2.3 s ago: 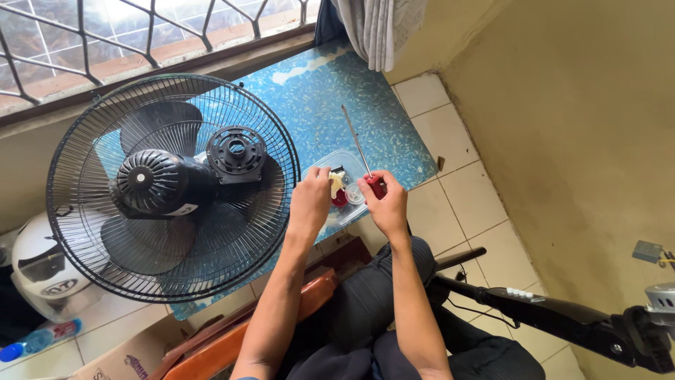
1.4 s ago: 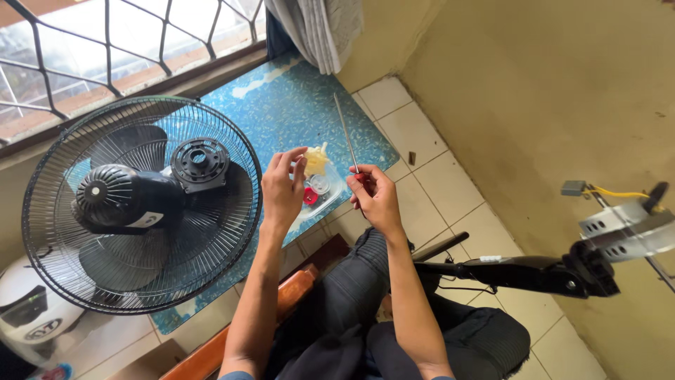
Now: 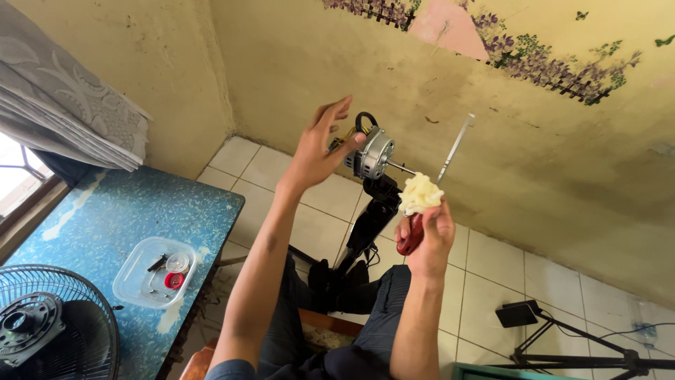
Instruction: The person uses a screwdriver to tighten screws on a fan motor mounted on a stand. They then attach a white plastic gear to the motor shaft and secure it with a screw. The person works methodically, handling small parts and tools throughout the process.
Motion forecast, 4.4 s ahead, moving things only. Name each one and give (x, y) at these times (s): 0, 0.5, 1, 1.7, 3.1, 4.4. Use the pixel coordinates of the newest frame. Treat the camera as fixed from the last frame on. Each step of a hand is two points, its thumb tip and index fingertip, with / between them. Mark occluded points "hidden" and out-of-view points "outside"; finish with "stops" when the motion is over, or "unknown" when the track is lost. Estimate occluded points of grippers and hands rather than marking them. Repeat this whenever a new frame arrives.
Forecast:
red-handled screwdriver: (439, 179) (438, 181) (453, 185) (437, 181) (449, 191) (427, 181)
cream plastic gear housing: (420, 194) (416, 194) (435, 192) (419, 187) (427, 191) (401, 187)
silver fan motor with yellow wires: (370, 152) (364, 157) (380, 156) (379, 164) stops
left hand: (360, 137)/(348, 100) (361, 181)/(338, 147) (411, 197)/(407, 168) (362, 126)/(376, 130) (399, 181)/(392, 131) (384, 173)/(382, 143)
right hand: (436, 210)/(423, 191) (429, 210)/(420, 191) (445, 206)/(436, 191) (443, 198)/(412, 196) (433, 202)/(427, 192) (389, 199)/(407, 182)

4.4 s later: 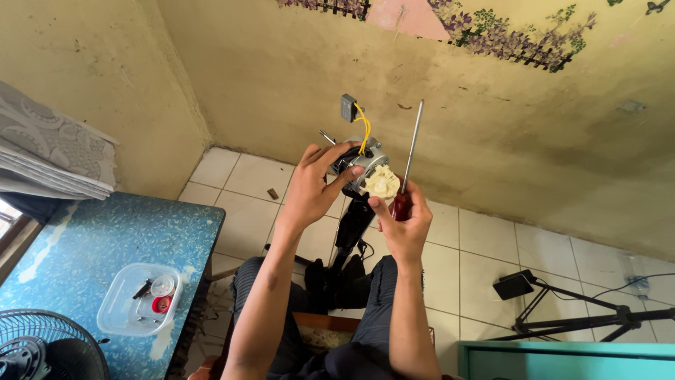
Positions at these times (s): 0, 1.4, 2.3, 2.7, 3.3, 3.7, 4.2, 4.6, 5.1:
red-handled screwdriver: (407, 174) (401, 174) (387, 168) (386, 169) (382, 173) (388, 176) (384, 177) (395, 177) (417, 166)
cream plastic gear housing: (382, 184) (356, 183) (358, 185) (363, 183) (342, 181) (319, 172) (313, 170) (352, 184) (366, 179)
silver fan motor with yellow wires: (361, 163) (354, 159) (355, 162) (355, 161) (346, 158) (345, 158) (345, 157) (354, 162) (357, 160)
left hand: (362, 172)/(356, 142) (347, 193)/(352, 142) (359, 207)/(346, 138) (367, 207)/(345, 134) (344, 204)/(314, 138) (327, 203)/(303, 145) (329, 201)/(310, 146) (337, 202)/(336, 166) (362, 198)/(351, 159)
right hand: (371, 198)/(388, 178) (368, 196)/(396, 157) (357, 203)/(380, 155) (370, 200)/(378, 153) (354, 199)/(378, 157) (360, 197)/(383, 164) (355, 201)/(376, 169) (357, 206)/(384, 169) (404, 180)/(404, 160)

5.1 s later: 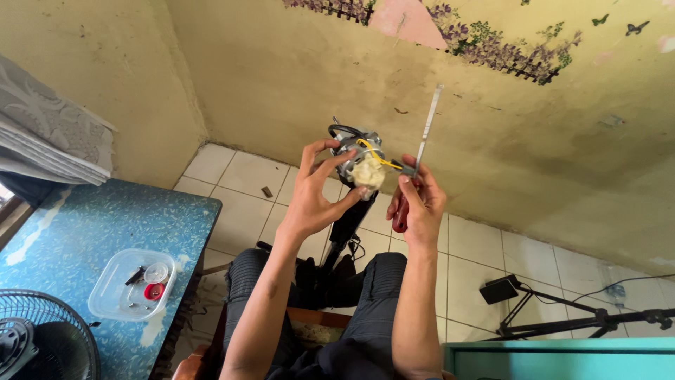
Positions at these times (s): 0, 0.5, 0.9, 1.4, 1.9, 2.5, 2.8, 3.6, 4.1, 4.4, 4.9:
red-handled screwdriver: (418, 165) (424, 167) (426, 174) (424, 179) stops
left hand: (363, 192)/(354, 153) (368, 196)/(350, 154) (372, 195)/(367, 160) (369, 197)/(363, 157) (369, 194)/(365, 156) (368, 195)/(355, 155) (369, 198)/(358, 157) (368, 200)/(357, 161) (367, 200)/(356, 165) (367, 198)/(357, 164) (367, 199)/(364, 169)
right hand: (404, 177)/(405, 158) (408, 176)/(406, 163) (402, 183)/(400, 179) (396, 185)/(395, 178) (393, 185)/(392, 178) (388, 187)/(389, 184) (390, 185)/(389, 180) (388, 190)/(389, 187) (386, 191)/(386, 187) (384, 189)/(386, 187) (389, 187)/(388, 181)

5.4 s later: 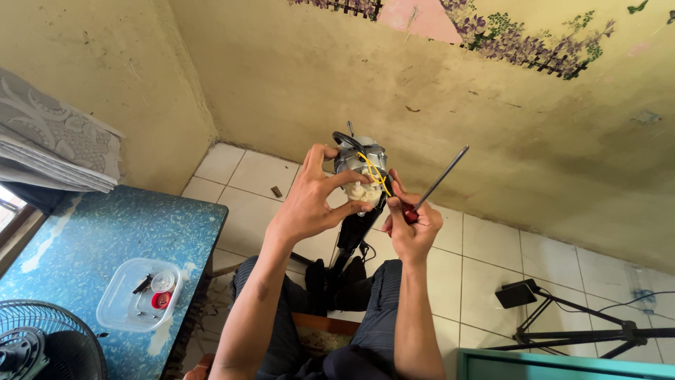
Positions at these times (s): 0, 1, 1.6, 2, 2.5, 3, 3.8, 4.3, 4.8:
left hand: (369, 211)/(365, 181) (368, 214)/(367, 184) (368, 214)/(366, 183) (369, 213)/(365, 182) (368, 215)/(365, 184) (367, 215)/(365, 184) (367, 212)/(365, 181) (355, 211)/(347, 149) (356, 208)/(345, 150)
right hand: (391, 199)/(392, 198) (402, 193)/(405, 172) (393, 201)/(393, 178) (391, 201)/(393, 180) (393, 200)/(391, 186) (392, 199)/(393, 186) (389, 204)/(392, 185) (386, 203)/(390, 186) (385, 202)/(388, 188)

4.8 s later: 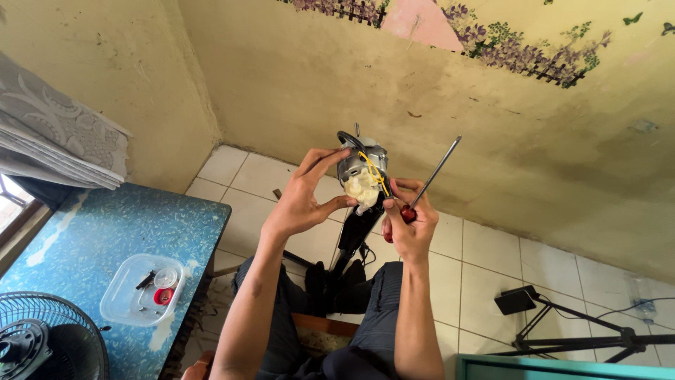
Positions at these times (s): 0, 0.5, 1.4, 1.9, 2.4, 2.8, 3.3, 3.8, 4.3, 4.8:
red-handled screwdriver: (421, 193) (421, 195) (413, 194) (417, 201) (330, 212) (218, 218) (136, 259) (115, 256) (127, 261) (142, 262)
cream plastic gear housing: (363, 189) (365, 187) (361, 188) (348, 181) (356, 142) stops
silver fan motor with yellow wires: (362, 164) (363, 162) (361, 163) (364, 159) (382, 162) stops
clear plastic container: (142, 289) (142, 289) (142, 289) (142, 289) (142, 289) (142, 289) (142, 289) (156, 279) (161, 264) (155, 261)
left hand: (359, 205)/(349, 149) (359, 205)/(348, 151) (357, 207)/(345, 149) (346, 204)/(335, 143) (293, 186)/(277, 147) (187, 234)/(194, 221) (133, 262)/(142, 256) (117, 265)/(129, 259) (140, 259)/(137, 256) (146, 272)/(133, 263)
right hand: (387, 200)/(389, 187) (387, 198)/(390, 187) (380, 204)/(389, 184) (384, 213)/(388, 198) (308, 230)/(308, 221) (220, 227)/(211, 240) (150, 284)/(148, 271) (180, 253)/(176, 240) (193, 238)/(195, 230) (200, 242)/(197, 224)

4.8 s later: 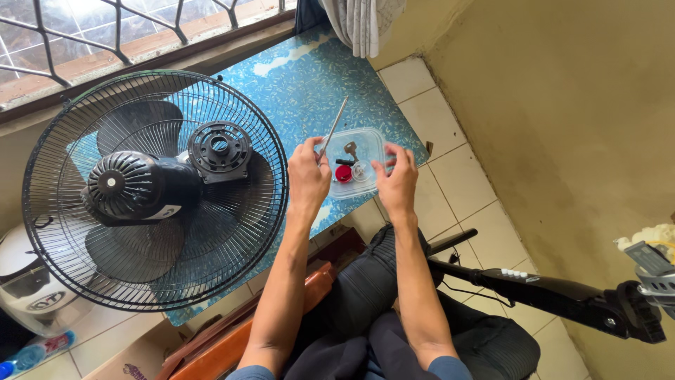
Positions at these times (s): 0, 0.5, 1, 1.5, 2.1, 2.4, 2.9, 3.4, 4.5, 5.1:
red bottle cap: (344, 173) (344, 173) (344, 173) (344, 173) (340, 171) (338, 160) (338, 178) stops
right hand: (373, 164)/(384, 148) (355, 171)/(363, 167) (349, 182)/(348, 174) (346, 171)/(351, 168) (349, 174)/(343, 170) (343, 162)/(340, 156) (360, 176)/(354, 165) (363, 159)/(365, 148) (370, 181)/(364, 178) (367, 176)/(364, 178)

